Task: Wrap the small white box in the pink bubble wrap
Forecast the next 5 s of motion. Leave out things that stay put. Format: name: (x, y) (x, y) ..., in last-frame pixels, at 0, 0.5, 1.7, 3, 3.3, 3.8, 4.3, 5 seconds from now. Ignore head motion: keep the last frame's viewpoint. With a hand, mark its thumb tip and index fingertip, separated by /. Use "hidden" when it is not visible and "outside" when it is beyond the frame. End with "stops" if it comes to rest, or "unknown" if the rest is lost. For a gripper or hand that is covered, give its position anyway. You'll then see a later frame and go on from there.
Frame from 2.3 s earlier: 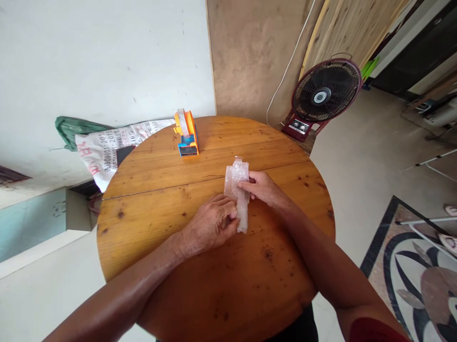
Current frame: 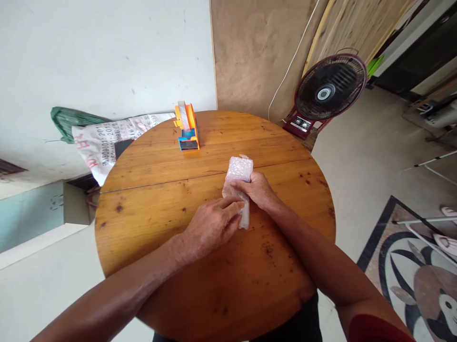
pink bubble wrap with tape tab: (239, 186) (239, 186) (234, 182) (234, 208) (233, 211) (228, 210) (229, 209) (229, 214)
left hand: (238, 215)/(246, 209) (235, 213)/(242, 206) (229, 198)/(233, 188) (222, 200)/(226, 195) (219, 210)/(228, 199) (221, 216)/(229, 200) (219, 210)/(225, 200) (227, 209)/(236, 205)
right hand: (232, 183)/(237, 184) (230, 185)/(233, 184) (227, 181)/(231, 181) (243, 215)/(224, 195) (243, 213)/(225, 197) (235, 223)/(228, 199) (244, 222)/(228, 197) (239, 222)/(233, 191)

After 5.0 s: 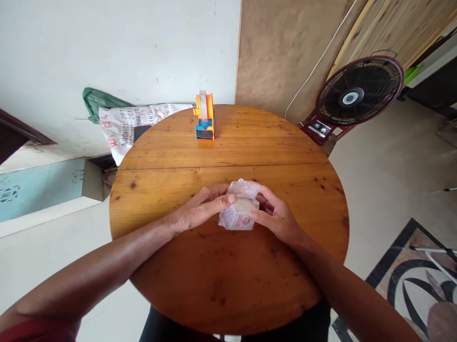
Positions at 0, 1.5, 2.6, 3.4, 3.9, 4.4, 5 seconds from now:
left hand: (240, 197)/(247, 197) (247, 216)/(255, 192) (243, 208)/(249, 194) (242, 210)/(247, 192) (246, 216)/(251, 198) (244, 213)/(250, 195) (239, 203)/(247, 190)
right hand: (249, 214)/(245, 183) (249, 220)/(244, 195) (249, 213)/(251, 186) (249, 213)/(249, 191) (258, 210)/(249, 214) (255, 210)/(248, 215) (250, 222)/(263, 180)

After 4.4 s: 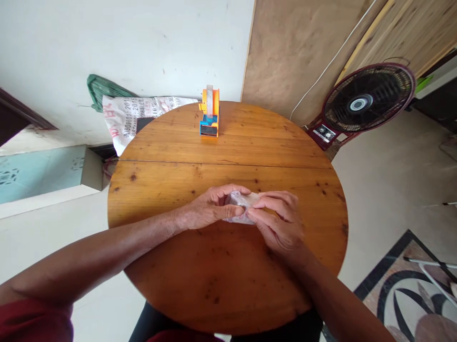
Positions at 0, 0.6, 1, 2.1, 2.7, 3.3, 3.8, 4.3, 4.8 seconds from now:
left hand: (245, 214)/(251, 195) (241, 203)/(249, 190) (242, 202)/(249, 191) (238, 204)/(242, 202) (235, 211)/(241, 207) (234, 203)/(243, 179) (235, 201)/(239, 201) (234, 204)/(241, 205) (232, 214)/(241, 208)
right hand: (256, 212)/(249, 215) (250, 222)/(267, 182) (244, 217)/(250, 191) (238, 214)/(244, 189) stops

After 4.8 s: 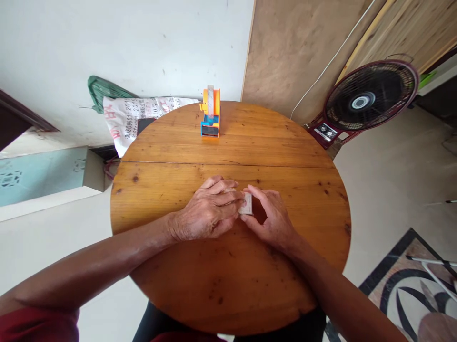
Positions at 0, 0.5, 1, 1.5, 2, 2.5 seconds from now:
left hand: (235, 214)/(244, 208) (224, 205)/(232, 195) (212, 181)/(223, 170) (213, 177)/(220, 178) stops
right hand: (244, 214)/(246, 187) (250, 216)/(252, 183) (272, 186)/(263, 176) (274, 185)/(263, 176) (278, 183)/(264, 177) (277, 184)/(268, 176)

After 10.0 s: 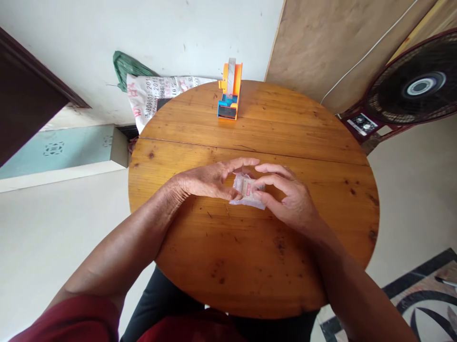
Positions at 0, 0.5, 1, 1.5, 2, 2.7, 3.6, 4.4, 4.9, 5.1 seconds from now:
pink bubble wrap with tape tab: (248, 191) (249, 191) (253, 192) (257, 189) (257, 189) (265, 191) hidden (266, 175) (265, 176) (265, 179)
small white box with red print: (250, 190) (251, 191) (256, 194) (256, 197) (257, 196) hidden (263, 201) stops
left hand: (239, 200)/(262, 165) (241, 201)/(262, 165) (250, 207)/(269, 166) (251, 207)/(266, 162) (250, 205)/(264, 161) (263, 199)/(269, 157) unknown
right hand: (259, 190)/(255, 191) (260, 187)/(254, 191) (273, 177)/(268, 180) (286, 164)/(281, 166) (276, 180)/(272, 163) (295, 158)/(289, 162) (299, 163)/(294, 165) (295, 158)/(292, 164) (290, 160)/(286, 167) (285, 165)/(281, 168)

